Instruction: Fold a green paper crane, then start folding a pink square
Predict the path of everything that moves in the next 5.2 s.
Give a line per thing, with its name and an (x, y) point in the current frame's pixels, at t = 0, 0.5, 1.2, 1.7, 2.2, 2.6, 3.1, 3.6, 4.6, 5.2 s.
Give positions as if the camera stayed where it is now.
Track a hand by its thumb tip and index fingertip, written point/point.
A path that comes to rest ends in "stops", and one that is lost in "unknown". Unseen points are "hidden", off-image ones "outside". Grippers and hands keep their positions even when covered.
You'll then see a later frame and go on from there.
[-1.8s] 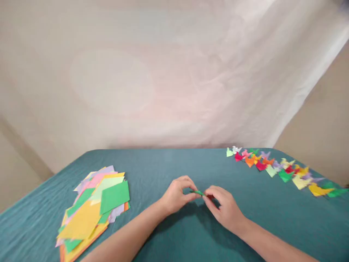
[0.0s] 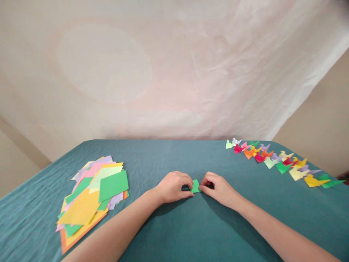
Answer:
left hand: (195, 196)/(193, 192) (194, 193)/(192, 194) (194, 188)/(193, 190) (194, 186)/(193, 188) (203, 199)/(202, 190) (206, 216)/(199, 189) (206, 219)/(200, 189) (205, 218)/(201, 188) (203, 215)/(200, 189) (202, 215)/(199, 190)
right hand: (201, 187)/(204, 189) (200, 187)/(202, 188) (202, 189)/(201, 191) (200, 188)/(202, 193) (202, 188)/(204, 192) (202, 187)/(204, 192) (210, 188)/(200, 188) (206, 192)/(198, 191) stops

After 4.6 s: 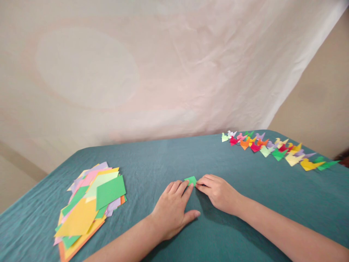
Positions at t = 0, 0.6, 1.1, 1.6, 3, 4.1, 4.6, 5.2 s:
left hand: (200, 213)/(196, 186) (199, 213)/(195, 187) (199, 212)/(195, 187) (199, 212)/(195, 187) (198, 210)/(194, 187) (190, 200)/(188, 186) (192, 201)/(189, 186) (194, 201)/(189, 187)

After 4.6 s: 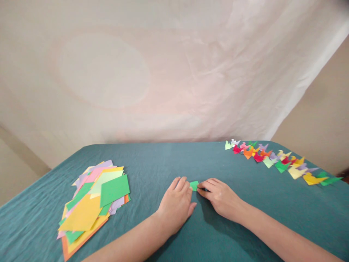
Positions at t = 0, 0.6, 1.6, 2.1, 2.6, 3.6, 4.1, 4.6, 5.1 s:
left hand: (197, 205)/(194, 190) (199, 205)/(195, 191) (199, 205)/(196, 186) (199, 206)/(196, 186) (191, 195)/(196, 184) (193, 193)/(194, 186) (189, 192)/(194, 189) stops
right hand: (203, 196)/(198, 194) (205, 198)/(197, 194) (205, 197)/(196, 192) (207, 196)/(200, 195) (196, 188)/(190, 178) (198, 187)/(193, 183) (198, 191)/(193, 185) (199, 195)/(195, 197) (197, 194)/(194, 197)

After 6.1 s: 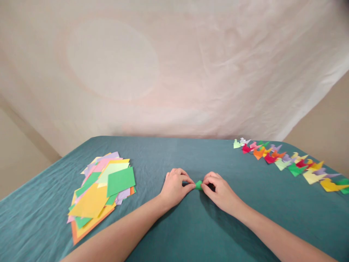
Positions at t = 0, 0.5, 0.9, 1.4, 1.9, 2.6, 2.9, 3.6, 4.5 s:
left hand: (195, 185)/(195, 185) (194, 186)/(195, 187) (203, 202)/(202, 188) (206, 206)/(202, 187) (205, 206)/(202, 186) (205, 208)/(202, 188) (205, 208)/(202, 188) (204, 209)/(202, 187) (205, 212)/(201, 187)
right hand: (204, 185)/(205, 190) (204, 185)/(205, 189) (203, 184)/(205, 188) (207, 186)/(201, 184) (215, 193)/(198, 184) (209, 195)/(199, 187) (211, 196)/(200, 188) stops

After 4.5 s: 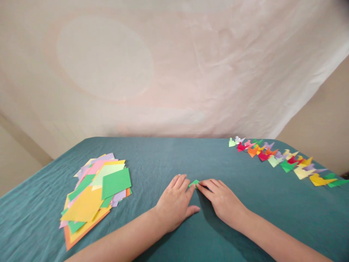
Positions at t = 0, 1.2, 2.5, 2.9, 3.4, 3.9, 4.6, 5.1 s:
left hand: (200, 211)/(197, 186) (188, 187)/(189, 188) (189, 194)/(191, 191) (185, 193)/(187, 194) (188, 193)/(197, 186) (190, 198)/(197, 188) (193, 199)/(199, 189) (196, 201)/(199, 188)

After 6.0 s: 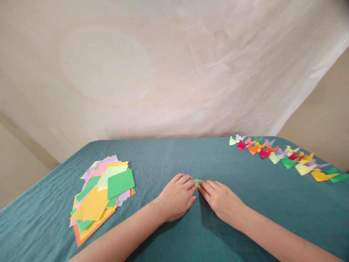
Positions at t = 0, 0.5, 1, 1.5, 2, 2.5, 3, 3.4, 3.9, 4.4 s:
left hand: (198, 198)/(199, 188) (197, 199)/(199, 188) (200, 202)/(201, 188) (196, 199)/(196, 189) (194, 200)/(194, 191) (188, 197)/(193, 196) (182, 191)/(190, 189) (183, 191)/(191, 192) (190, 189)/(198, 186) (192, 188)/(197, 183)
right hand: (208, 194)/(198, 188) (209, 192)/(199, 188) (209, 193)/(199, 187) (208, 192)/(200, 188) (208, 192)/(200, 189) (208, 193)/(199, 187) (208, 192)/(199, 188) (208, 192)/(199, 188) (208, 193)/(199, 189) (201, 185)/(201, 184)

